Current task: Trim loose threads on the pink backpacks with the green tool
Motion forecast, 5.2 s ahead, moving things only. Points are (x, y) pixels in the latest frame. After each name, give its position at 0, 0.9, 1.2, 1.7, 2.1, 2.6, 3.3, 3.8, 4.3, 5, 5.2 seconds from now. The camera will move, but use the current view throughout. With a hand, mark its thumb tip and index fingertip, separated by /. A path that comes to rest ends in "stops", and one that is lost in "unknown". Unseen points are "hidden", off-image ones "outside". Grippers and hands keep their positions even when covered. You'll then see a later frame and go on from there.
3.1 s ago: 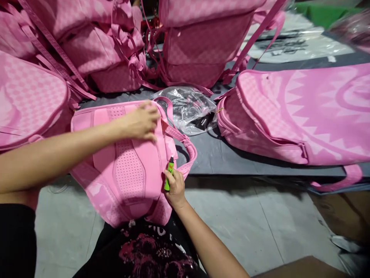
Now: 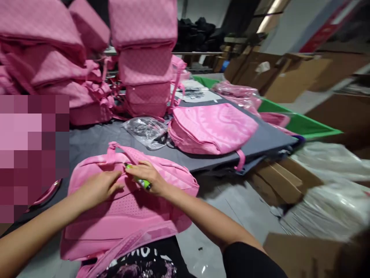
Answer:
green thread-trimming tool: (139, 178) (129, 177) (127, 172) (130, 176) (128, 173) (125, 175) (125, 175) (112, 179) (113, 179) (102, 180) (103, 181)
pink backpack: (124, 205) (132, 193) (132, 191) (129, 191) (126, 189) (126, 187) (124, 188) (131, 188) (130, 186) (127, 186) (126, 186)
left hand: (119, 184)/(118, 184) (117, 178)/(117, 146) (117, 171)/(118, 146) (119, 174)/(120, 146) (120, 170)/(119, 145) (123, 168)/(120, 146) (110, 176)/(113, 146) (97, 181)/(106, 150) (88, 179)/(106, 151) stops
right hand: (130, 183)/(122, 174) (123, 182)/(118, 170) (120, 179)/(117, 174) (124, 177)/(118, 177) (122, 175)/(116, 177) (118, 177)/(116, 176) (117, 176)/(116, 175) (106, 182)/(103, 178) (105, 182)/(102, 177) (97, 182)/(94, 180) (97, 182)/(94, 180)

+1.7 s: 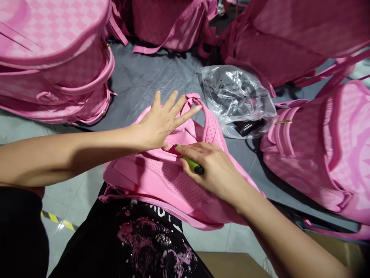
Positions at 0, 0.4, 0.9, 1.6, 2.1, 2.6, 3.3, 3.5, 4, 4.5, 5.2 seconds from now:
green thread-trimming tool: (192, 163) (193, 159) (184, 155) (186, 157) (166, 151) (167, 152) (154, 145) (154, 146) (146, 141) (276, 117) (263, 123)
pink backpack: (176, 174) (175, 170) (176, 166) (174, 169) (181, 173) (183, 173) (180, 170) (180, 170) (167, 167) (171, 172) (175, 175)
left hand: (171, 142)/(197, 106) (176, 139)/(197, 103) (182, 140)/(196, 104) (161, 140)/(189, 101) (145, 136)/(175, 101) (137, 131)/(172, 103) (136, 131)/(172, 104) (134, 132)/(172, 104) (141, 128)/(168, 104) (138, 127)/(167, 105) (137, 126)/(168, 105)
right hand: (181, 157)/(173, 151) (183, 157)/(172, 151) (175, 153)/(170, 146) (175, 153)/(172, 146) (158, 151)/(155, 140) (158, 150)/(154, 140) (148, 146)/(144, 138) (148, 145)/(144, 137) (141, 143)/(136, 135) (263, 116)/(256, 110) (261, 126)/(255, 123)

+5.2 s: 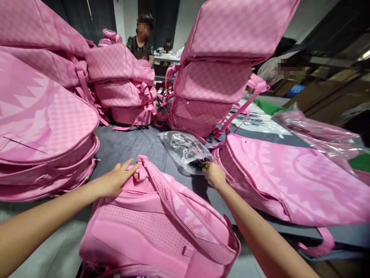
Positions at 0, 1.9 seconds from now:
green thread-trimming tool: (205, 164) (181, 188)
pink backpack: (156, 225) (141, 230)
left hand: (118, 184)/(140, 163) (117, 199)/(112, 179)
right hand: (205, 167)/(202, 165) (160, 194)/(158, 196)

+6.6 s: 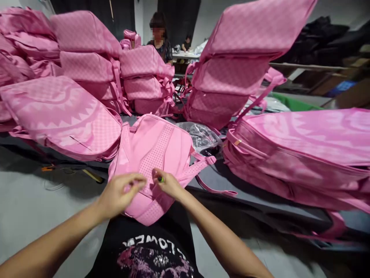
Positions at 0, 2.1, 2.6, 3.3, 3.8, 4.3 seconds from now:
green thread-trimming tool: (161, 179) hidden hidden (211, 169) (201, 168) (201, 167)
pink backpack: (153, 166) (162, 162) (161, 163) (159, 166) (157, 161) (158, 162)
left hand: (145, 180)/(150, 181) (180, 147)/(178, 141) unknown

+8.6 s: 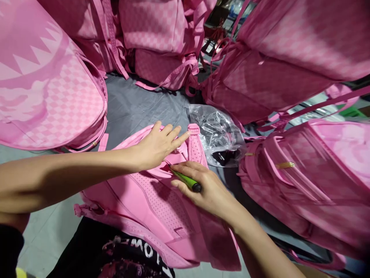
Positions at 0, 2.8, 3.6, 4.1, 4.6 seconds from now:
green thread-trimming tool: (186, 180) (168, 176) (156, 168) (151, 166) (152, 167)
pink backpack: (162, 201) (152, 188) (160, 199) (160, 199) (158, 201)
left hand: (166, 152)/(189, 133) (142, 148)/(165, 123) (138, 144)/(158, 123) stops
right hand: (174, 178)/(169, 171) (155, 177)/(154, 165) (147, 167)/(145, 157) (145, 162)/(143, 155) (146, 164)/(143, 156)

